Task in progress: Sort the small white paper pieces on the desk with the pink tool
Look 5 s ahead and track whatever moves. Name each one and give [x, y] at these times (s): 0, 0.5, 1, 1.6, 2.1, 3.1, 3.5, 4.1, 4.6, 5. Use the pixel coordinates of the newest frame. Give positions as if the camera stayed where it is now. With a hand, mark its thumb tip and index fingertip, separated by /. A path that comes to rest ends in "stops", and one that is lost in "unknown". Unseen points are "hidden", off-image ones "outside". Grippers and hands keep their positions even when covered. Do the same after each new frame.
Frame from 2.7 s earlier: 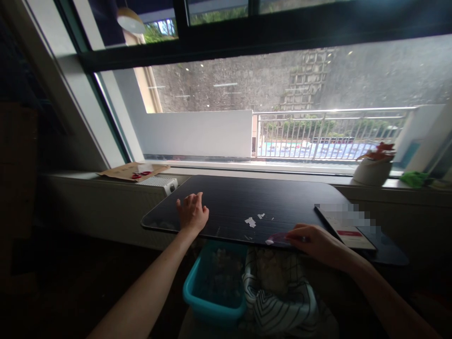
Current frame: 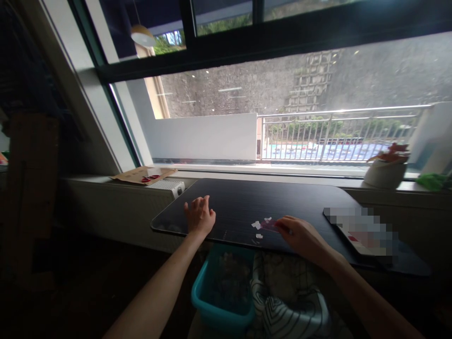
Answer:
pink plastic tool: [270, 225] [275, 226] [270, 221] [286, 227] [291, 237] [289, 245] [293, 249] [282, 240] [273, 232] [278, 231]
small white paper piece: [258, 226] [267, 231] [272, 234] [277, 234] [282, 250] [283, 253] [284, 254] hidden hidden hidden
right hand: [278, 227]/[274, 230] [285, 228]/[286, 235] [276, 220]/[276, 227] [294, 229]/[293, 235] [302, 241]/[299, 244] [302, 249]/[296, 248] [305, 252]/[300, 255] [293, 244]/[287, 246] [282, 235]/[278, 239] [287, 233]/[285, 238]

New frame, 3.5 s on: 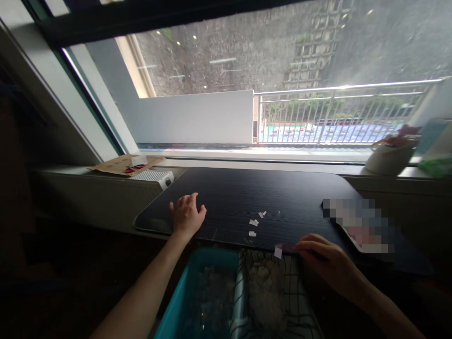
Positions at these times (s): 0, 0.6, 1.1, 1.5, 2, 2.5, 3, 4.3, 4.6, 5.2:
pink plastic tool: [288, 248] [277, 240] [267, 231] [273, 229] [279, 250] [278, 244] [278, 214] [283, 218] [258, 232] [269, 222]
small white paper piece: hidden hidden hidden [263, 235] [267, 248] [266, 248] hidden hidden hidden hidden
right hand: [302, 252]/[296, 254] [290, 245]/[282, 245] [278, 234]/[273, 237] [283, 232]/[280, 236] [294, 253]/[288, 256] [287, 246]/[283, 251] [286, 219]/[283, 222] [292, 220]/[290, 226] [269, 230]/[263, 233] [283, 226]/[278, 228]

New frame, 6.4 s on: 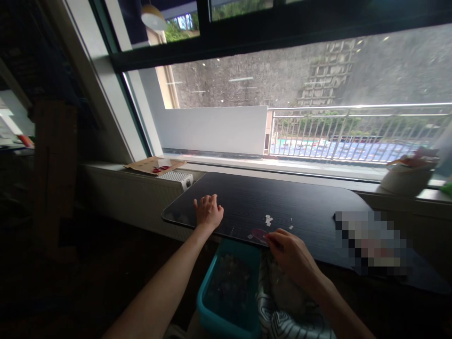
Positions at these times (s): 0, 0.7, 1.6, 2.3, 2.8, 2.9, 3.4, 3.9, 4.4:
pink plastic tool: [260, 235] [254, 239] [290, 233] [300, 218] [301, 217] [300, 222] [294, 236] [295, 248] [299, 248]
tiny white paper scrap: [291, 227] [291, 227] [291, 227] [291, 227] [291, 227] [291, 227] [301, 237] [304, 247] hidden
left hand: [219, 205]/[218, 197] [224, 228]/[222, 216] [226, 231]/[222, 215] [225, 231]/[221, 214] unknown
right hand: [270, 239]/[264, 243] [263, 243]/[258, 249] [301, 238]/[295, 237] [310, 222]/[302, 220] [313, 222]/[305, 223] [310, 224]/[302, 225] [304, 238]/[296, 239] [307, 251]/[300, 256] [309, 251]/[304, 255]

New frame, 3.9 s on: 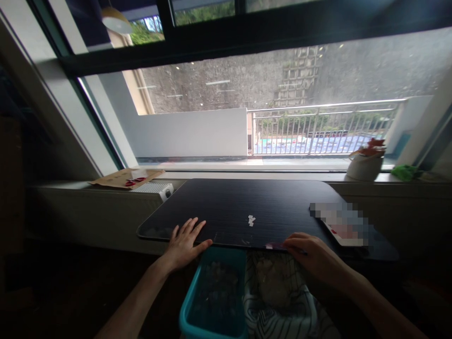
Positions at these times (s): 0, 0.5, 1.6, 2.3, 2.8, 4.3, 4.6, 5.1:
pink plastic tool: [277, 246] [280, 245] [264, 236] [269, 237] [267, 235] [266, 231] [266, 229] [268, 234]
right hand: [287, 247]/[282, 252] [289, 246]/[285, 251] [271, 235]/[269, 240] [277, 238]/[275, 242] [272, 237]/[274, 242] [269, 231]/[269, 235] [271, 231]/[273, 235] [274, 236]/[278, 241]

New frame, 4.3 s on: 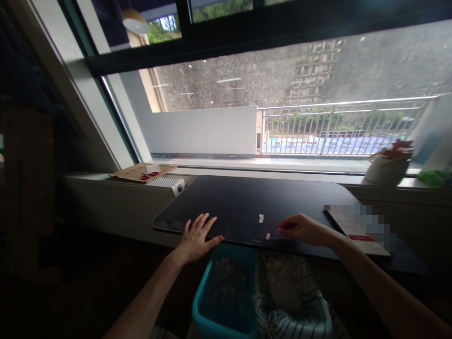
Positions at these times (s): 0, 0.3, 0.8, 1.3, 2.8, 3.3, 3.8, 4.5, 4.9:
pink plastic tool: [276, 230] [276, 229] [279, 234] [283, 236] [283, 216] [296, 225] [290, 234] [289, 243] [292, 240]
small white paper piece: [268, 235] [269, 238] [270, 244] [217, 203] stops
small white paper piece: hidden hidden hidden hidden [280, 231] [280, 231] [281, 240] [288, 251] hidden
right hand: [280, 230]/[280, 235] [282, 231]/[283, 235] [285, 236]/[289, 241] [288, 238]/[292, 244] [288, 217]/[292, 224] [302, 229]/[305, 236] [295, 236]/[296, 241] [296, 245]/[295, 248] [299, 241]/[297, 244]

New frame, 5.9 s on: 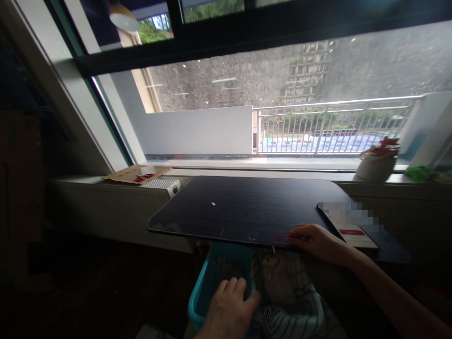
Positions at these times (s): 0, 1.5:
pink plastic tool: [282, 239] [210, 221]
small white paper piece: [213, 203] [201, 222]
teal plastic bin: [221, 286] [151, 293]
bin with striped liner: [287, 290] [212, 273]
left hand: outside/[260, 302] [180, 321]/[176, 315]
right hand: [291, 240]/[288, 244] [220, 221]/[213, 224]

